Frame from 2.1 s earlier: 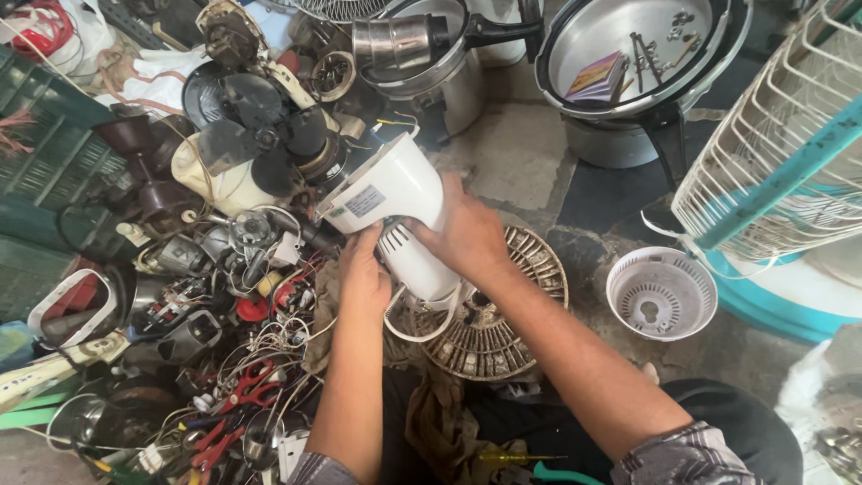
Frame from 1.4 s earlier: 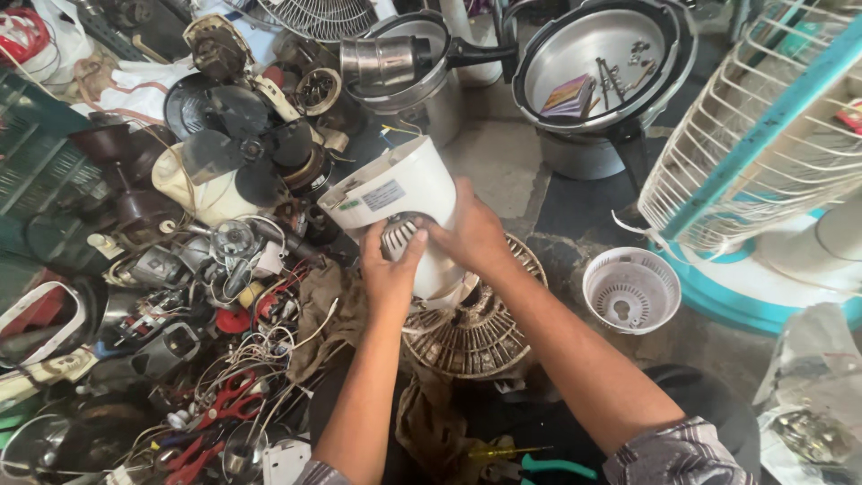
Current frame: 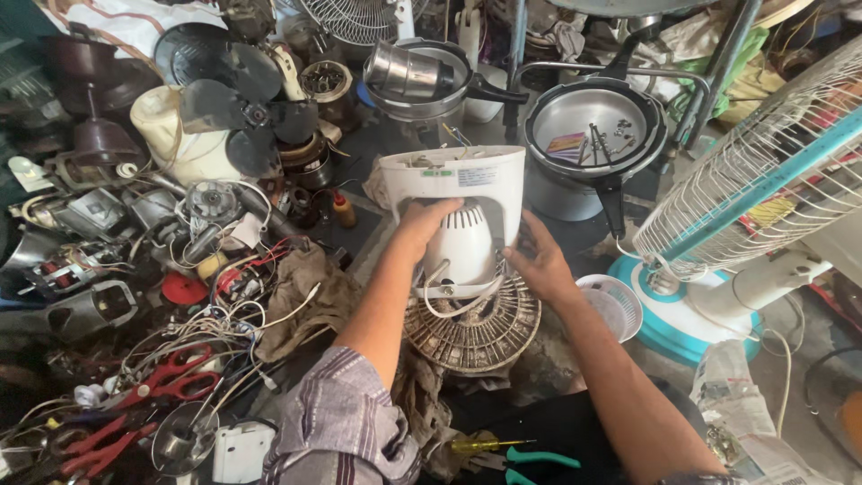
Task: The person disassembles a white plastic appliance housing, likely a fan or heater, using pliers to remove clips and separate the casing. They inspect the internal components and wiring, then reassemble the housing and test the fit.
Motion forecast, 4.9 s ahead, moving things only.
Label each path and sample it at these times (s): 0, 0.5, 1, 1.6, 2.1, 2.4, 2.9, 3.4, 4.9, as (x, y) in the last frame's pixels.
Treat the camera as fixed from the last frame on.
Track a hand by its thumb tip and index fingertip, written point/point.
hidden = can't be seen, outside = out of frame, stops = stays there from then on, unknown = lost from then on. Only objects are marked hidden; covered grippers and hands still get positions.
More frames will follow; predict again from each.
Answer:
white plastic fan body with motor: (457, 220) (457, 219) (458, 218) (474, 223) (450, 222) (453, 223) (451, 222) (456, 221) (462, 220)
green-handled long-nose pliers: (515, 465) (515, 465) (515, 465) (515, 465) (513, 467) (513, 466) (537, 472) (537, 412) (509, 229)
crumpled brown rag: (426, 415) (426, 415) (426, 415) (426, 415) (426, 415) (426, 415) (427, 425) (439, 399) (448, 422)
left hand: (457, 202)/(446, 207) (451, 207)/(449, 197) (452, 221)/(437, 193) (484, 259)/(451, 208) (457, 236)/(437, 193) (460, 237)/(436, 194) (433, 211)/(440, 194) (441, 206)/(446, 195) (445, 203)/(448, 195)
right hand: (504, 253)/(520, 211) (505, 254)/(521, 212) (505, 252)/(521, 214) (510, 263)/(518, 238) (521, 468)/(509, 449) (516, 481)/(512, 451) (549, 475)/(547, 460) (571, 438)/(558, 424) (541, 255)/(535, 259)

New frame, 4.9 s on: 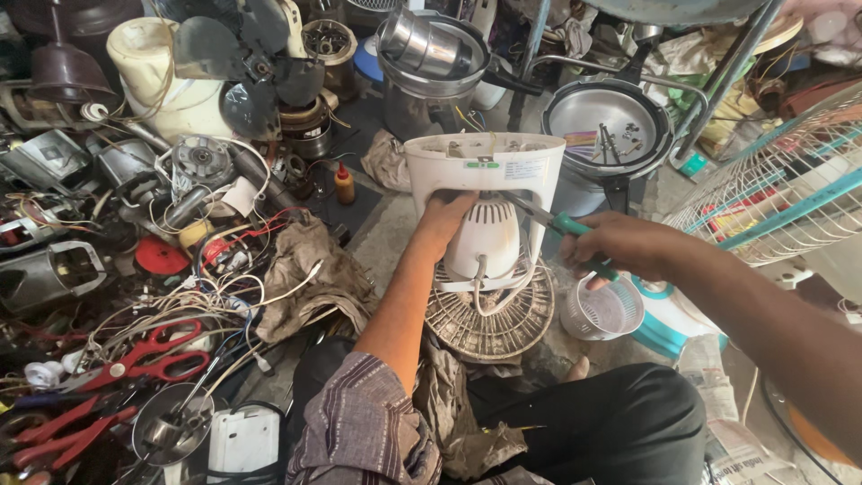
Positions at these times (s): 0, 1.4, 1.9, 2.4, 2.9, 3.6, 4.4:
white plastic fan body with motor: (485, 210) (484, 210) (483, 211) (479, 211) (485, 221) (517, 234) (504, 230)
green-handled long-nose pliers: (560, 224) (555, 239) (542, 237) (576, 275) (537, 429) (544, 446) (529, 436)
left hand: (473, 191)/(470, 183) (472, 193)/(468, 184) (471, 190)/(466, 182) (467, 193)/(464, 185) (471, 227)/(455, 203) (472, 251)/(474, 231) (424, 266)/(419, 257)
right hand: (577, 253)/(567, 256) (567, 268)/(561, 259) (562, 265)/(564, 253) (587, 310)/(576, 286) (556, 446)/(556, 434) (571, 464)/(561, 450) (587, 249)/(617, 219)

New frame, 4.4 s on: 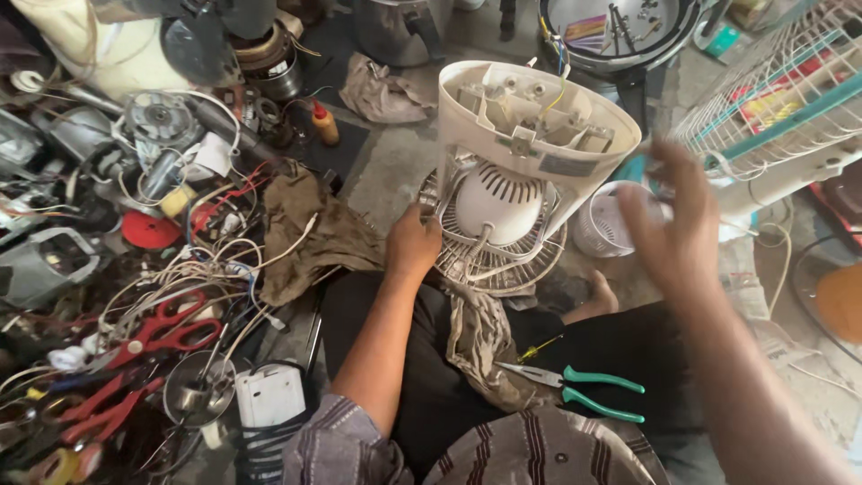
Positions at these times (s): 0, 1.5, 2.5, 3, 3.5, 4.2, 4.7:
white plastic fan body with motor: (519, 168) (515, 181) (546, 194) (542, 186) (544, 204) (580, 194) (601, 241)
left hand: (434, 219)/(426, 210) (446, 204)/(444, 193) (447, 185)/(471, 192) (437, 165)/(460, 171) (437, 105)/(463, 105) (602, 213)/(594, 198) (625, 298)/(621, 282)
right hand: (624, 189)/(660, 148) (603, 132)/(601, 107) (664, 197)/(669, 165) (640, 178)/(659, 145) (523, 253)/(544, 206) (643, 273)/(639, 254) (645, 276)/(606, 259)

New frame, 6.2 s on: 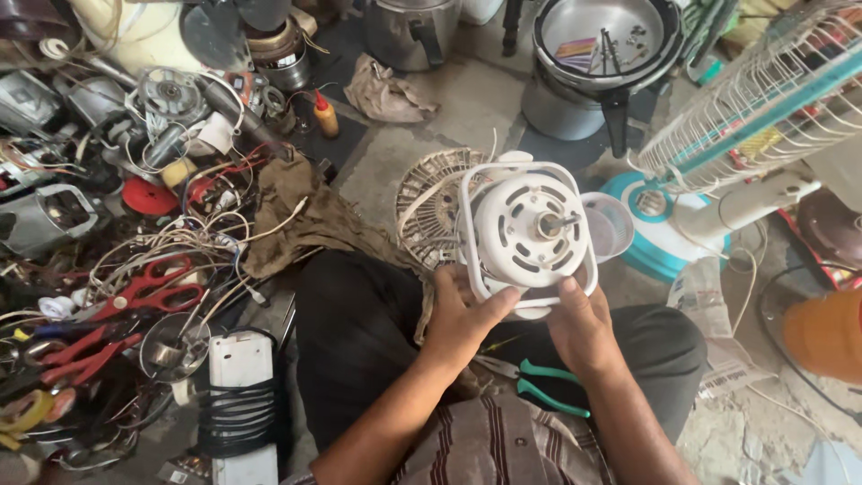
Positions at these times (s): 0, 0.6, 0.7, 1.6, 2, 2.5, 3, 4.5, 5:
left hand: (509, 291)/(476, 267) (479, 231)/(505, 229) (475, 229)/(493, 216) (498, 250)/(493, 215) (516, 280)/(490, 212) (492, 219)/(504, 198) (500, 231)/(495, 189) (528, 274)/(495, 204) (514, 272)/(489, 221)
right hand: (570, 282)/(551, 238) (577, 252)/(567, 218) (583, 249)/(570, 215) (550, 267)/(599, 189) (545, 267)/(600, 188) (538, 261)/(599, 192) (536, 223)/(574, 183) (613, 211)/(599, 210) (634, 218)/(615, 201)

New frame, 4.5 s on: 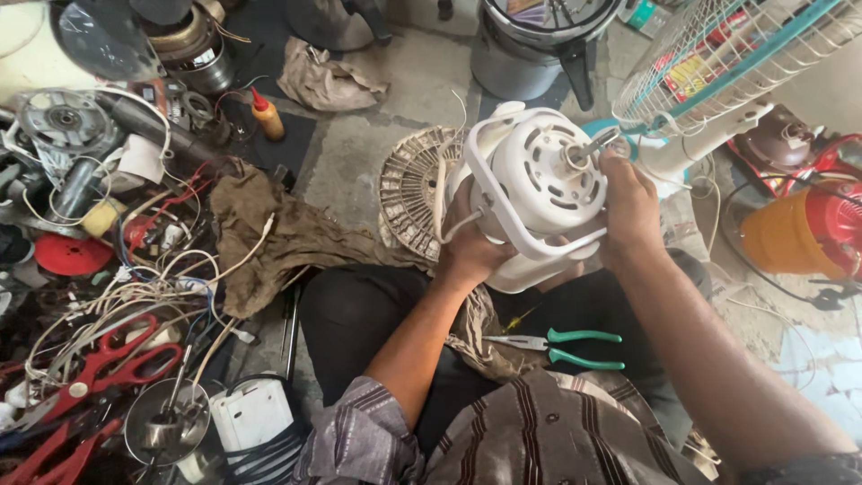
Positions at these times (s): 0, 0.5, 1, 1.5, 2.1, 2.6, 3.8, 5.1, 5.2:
white plastic fan body with motor: (531, 195) (533, 199) (542, 198) (522, 157) (550, 146) (540, 107) (527, 124) (474, 148) (479, 143)
left hand: (534, 243)/(483, 177) (515, 243)/(477, 196) (511, 234)/(493, 204) (491, 246)/(494, 231) (553, 188)/(577, 86) (549, 49)/outside (547, 81)/(495, 27) (373, 120)/(373, 147) (382, 123)/(365, 146)
right hand: (610, 157)/(592, 159) (635, 160)/(607, 146) (554, 284)/(577, 236) (517, 212)/(567, 165) (524, 190)/(557, 143) (616, 173)/(581, 159) (609, 121)/(580, 119) (560, 32)/(523, 50) (566, 32)/(524, 52)

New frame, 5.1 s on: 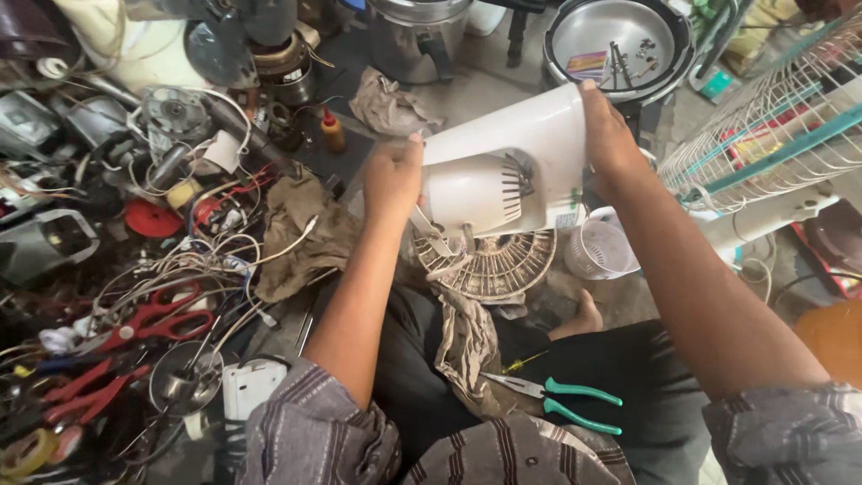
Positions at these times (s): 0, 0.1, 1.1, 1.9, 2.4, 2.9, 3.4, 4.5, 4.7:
white plastic fan body with motor: (501, 175) (506, 171) (505, 166) (510, 164) (510, 165) (515, 169) (519, 183) (544, 181) (540, 178)
left hand: (417, 136)/(414, 160) (424, 139)/(408, 158) (430, 150)/(432, 124) (436, 159)/(431, 121) (434, 161)/(431, 123) (438, 163)/(435, 123) (454, 150)/(443, 120) (476, 155)/(452, 122) (472, 154)/(450, 122)
right hand: (592, 86)/(561, 99) (599, 87)/(562, 100) (610, 83)/(566, 98) (616, 83)/(570, 99) (616, 82)/(572, 100) (629, 87)/(581, 98) (605, 109)/(609, 122) (624, 106)/(589, 138) (620, 100)/(584, 139)

